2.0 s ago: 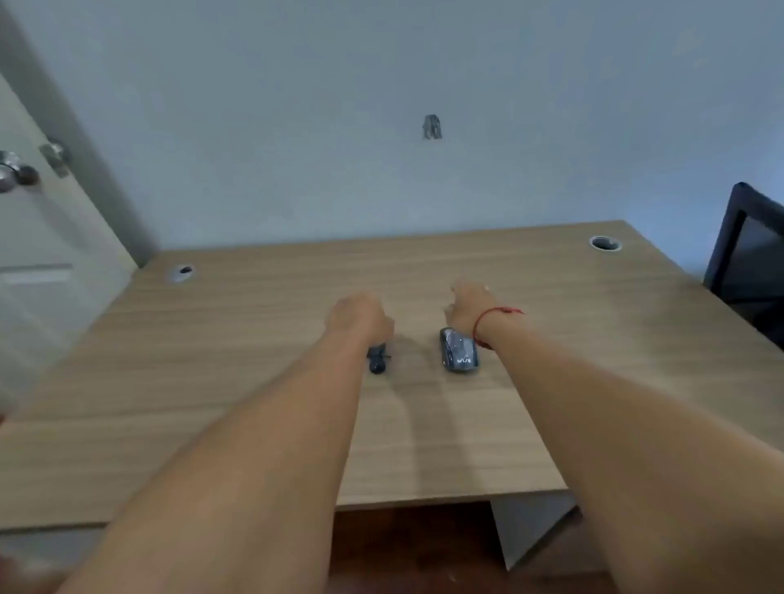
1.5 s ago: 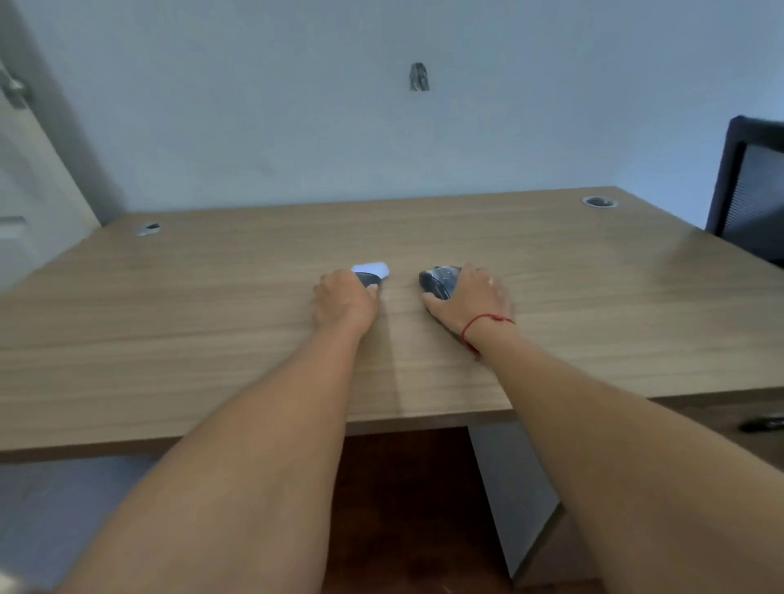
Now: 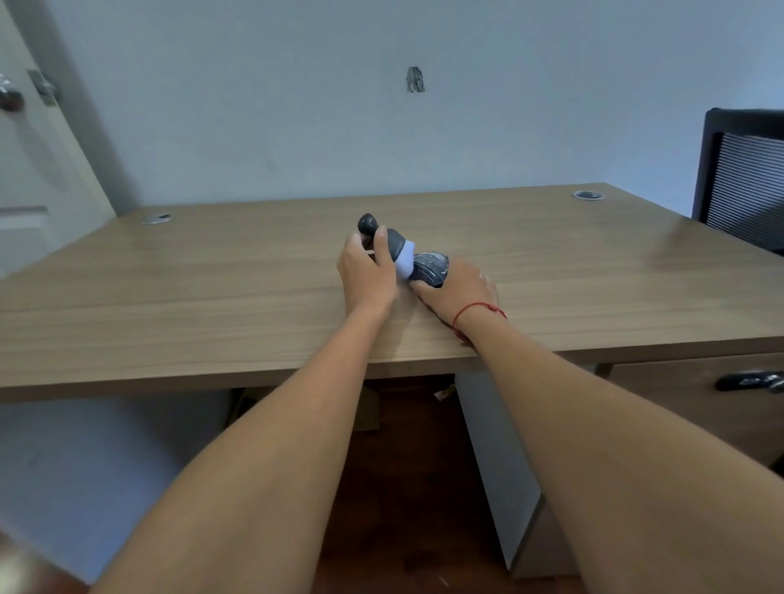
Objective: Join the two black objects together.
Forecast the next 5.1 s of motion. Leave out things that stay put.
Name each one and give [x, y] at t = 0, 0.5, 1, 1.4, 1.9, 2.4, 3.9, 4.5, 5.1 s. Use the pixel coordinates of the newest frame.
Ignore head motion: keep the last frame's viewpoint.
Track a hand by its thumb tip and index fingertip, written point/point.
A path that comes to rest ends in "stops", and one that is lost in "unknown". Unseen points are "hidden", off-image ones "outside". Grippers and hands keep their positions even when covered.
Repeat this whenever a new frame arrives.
black-handled brush with white bristles: [391, 245] [390, 241] [404, 248] [396, 249] [382, 259] [384, 255] [392, 250] [381, 258] [395, 254]
left hand: [379, 227]/[378, 240] [382, 227]/[377, 237] [400, 233]/[391, 245] [392, 232]/[384, 243] [379, 244]/[368, 250] [378, 240]/[371, 250] [389, 235]/[381, 247] [387, 246]/[379, 257] [385, 231]/[381, 254]
right hand: [412, 280]/[433, 270] [410, 284]/[428, 266] [409, 283]/[428, 273] [411, 284]/[428, 271] [407, 284]/[428, 274] [409, 282]/[431, 270] [405, 285]/[428, 278] [432, 259]/[429, 279] [431, 254]/[433, 271]

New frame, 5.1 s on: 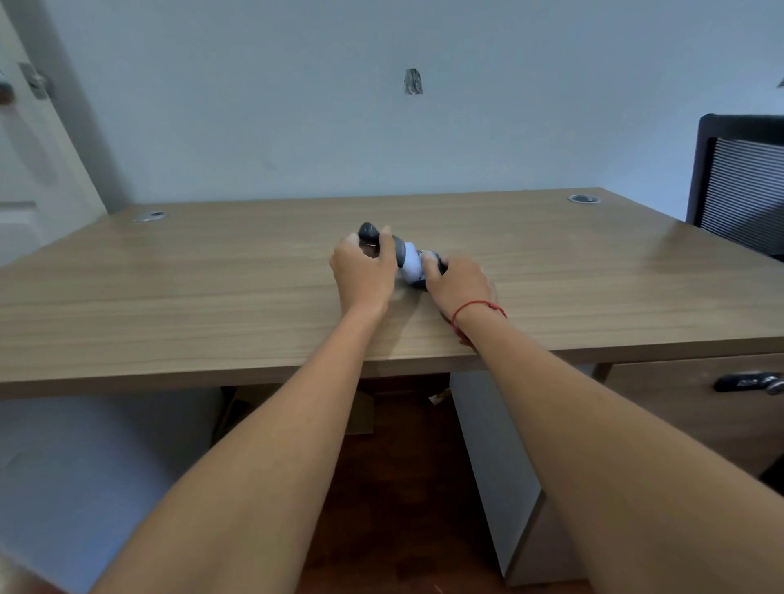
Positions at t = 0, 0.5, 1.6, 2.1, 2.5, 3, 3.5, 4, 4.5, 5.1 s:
black-handled brush with white bristles: [394, 251] [384, 259] [396, 263] [384, 245] [388, 243] [374, 248] [377, 241] [396, 238] [399, 241] [384, 243]
left hand: [384, 228]/[380, 252] [386, 243]/[381, 260] [385, 237]/[379, 261] [384, 226]/[371, 248] [384, 220]/[376, 239] [379, 231]/[368, 246] [379, 219]/[368, 239] [395, 219]/[384, 244] [395, 220]/[385, 236] [383, 229]/[369, 237]
right hand: [430, 252]/[432, 271] [430, 253]/[434, 275] [426, 259]/[431, 273] [397, 284]/[422, 268] [390, 282]/[412, 275] [399, 286]/[418, 266] [410, 291]/[420, 274] [401, 289]/[422, 269] [406, 286]/[417, 274] [390, 293]/[420, 276]

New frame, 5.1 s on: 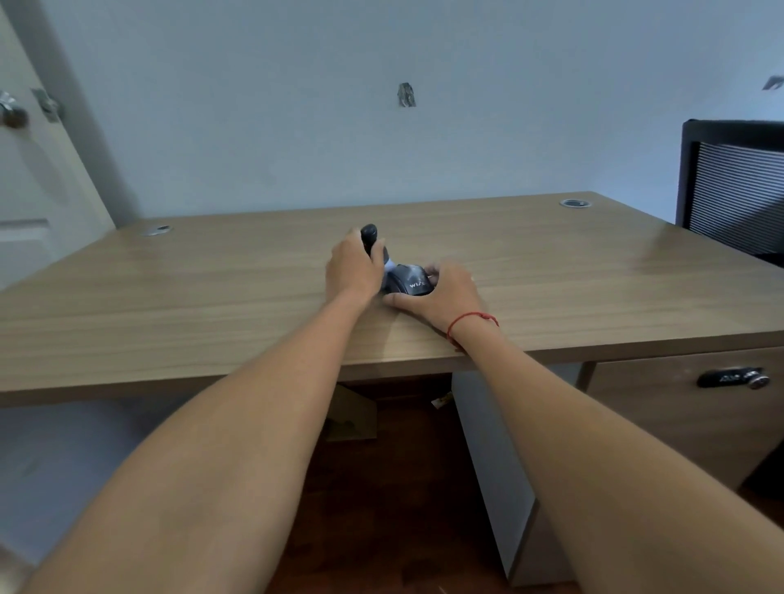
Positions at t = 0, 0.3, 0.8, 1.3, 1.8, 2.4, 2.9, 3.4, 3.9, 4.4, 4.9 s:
black-handled brush with white bristles: [377, 251] [408, 247] [414, 249] [410, 249] [391, 246] [402, 233] [405, 243] [398, 245] [401, 245] [403, 245] [389, 247]
left hand: [376, 238]/[363, 245] [413, 225]/[399, 237] [421, 226]/[410, 238] [418, 231]/[406, 237] [398, 230]/[384, 241] [406, 214]/[400, 224] [411, 223]/[402, 225] [404, 232]/[394, 232] [411, 234]/[401, 228] [412, 231]/[398, 246] [387, 224]/[384, 245]

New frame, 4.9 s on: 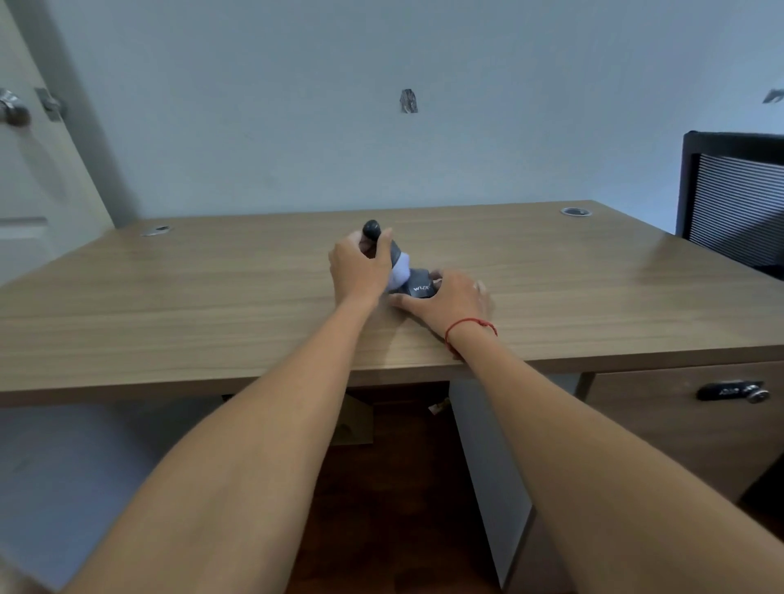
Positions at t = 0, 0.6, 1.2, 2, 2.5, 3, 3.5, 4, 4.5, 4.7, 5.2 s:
black-handled brush with white bristles: [388, 254] [392, 271] [382, 261] [383, 267] [378, 253] [394, 262] [381, 265] [392, 258] [384, 260] [378, 253] [392, 258]
left hand: [387, 230]/[384, 252] [385, 248]/[381, 269] [382, 241]/[376, 260] [381, 245]/[375, 261] [375, 233]/[369, 248] [399, 245]/[390, 258] [387, 249]/[378, 255] [393, 241]/[386, 249] [395, 251]/[384, 260] [378, 233]/[374, 251] [395, 238]/[385, 257]
right hand: [390, 295]/[421, 295] [415, 273]/[411, 273] [401, 295]/[435, 260] [380, 301]/[429, 282] [390, 297]/[417, 264] [383, 298]/[443, 247] [381, 295]/[434, 247] [385, 297]/[435, 258] [388, 307]/[416, 277] [391, 304]/[415, 275] [401, 305]/[428, 263]

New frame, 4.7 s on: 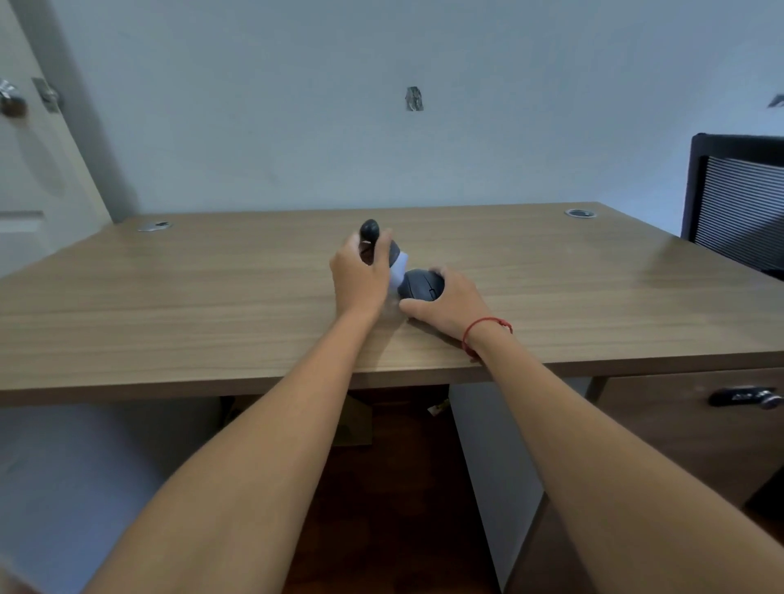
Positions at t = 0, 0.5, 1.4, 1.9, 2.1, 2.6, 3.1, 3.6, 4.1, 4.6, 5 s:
black-handled brush with white bristles: [386, 251] [399, 257] [393, 273] [403, 279] [390, 276] [384, 269] [376, 264] [384, 255] [376, 271] [409, 257] [418, 257]
left hand: [386, 231]/[382, 250] [404, 237]/[392, 255] [392, 250]/[386, 278] [407, 258]/[401, 280] [399, 257]/[388, 287] [393, 248]/[383, 280] [387, 252]/[370, 279] [394, 239]/[382, 267] [386, 254]/[367, 283] [419, 245]/[412, 246] [430, 249]/[427, 244]
right hand: [399, 304]/[423, 275] [409, 305]/[436, 262] [423, 285]/[436, 269] [424, 280]/[437, 271] [426, 280]/[438, 270] [421, 281]/[425, 281] [414, 305]/[454, 262] [414, 313]/[443, 266] [444, 296]/[445, 258] [403, 306]/[443, 266] [393, 316]/[409, 278]

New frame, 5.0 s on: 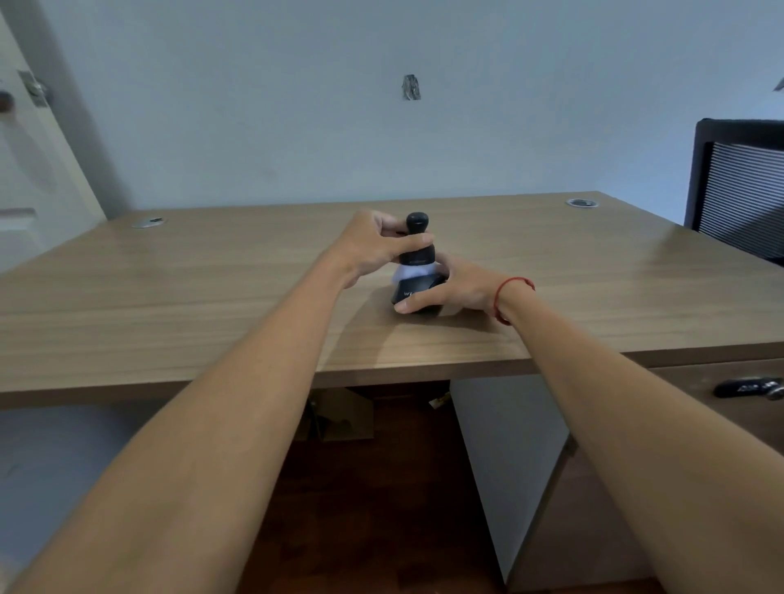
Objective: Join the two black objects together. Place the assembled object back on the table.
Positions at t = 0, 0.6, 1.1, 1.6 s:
black-handled brush with white bristles: [416, 250] [416, 253] [372, 256] [362, 284]
black computer mouse: [419, 291] [416, 292] [413, 288] [419, 273]
left hand: [429, 242]/[425, 236] [430, 241]/[426, 241] [384, 244]/[367, 256] [389, 300]/[379, 280]
right hand: [392, 310]/[408, 272] [410, 313]/[433, 266] [407, 305]/[429, 268] [405, 284]/[418, 279]

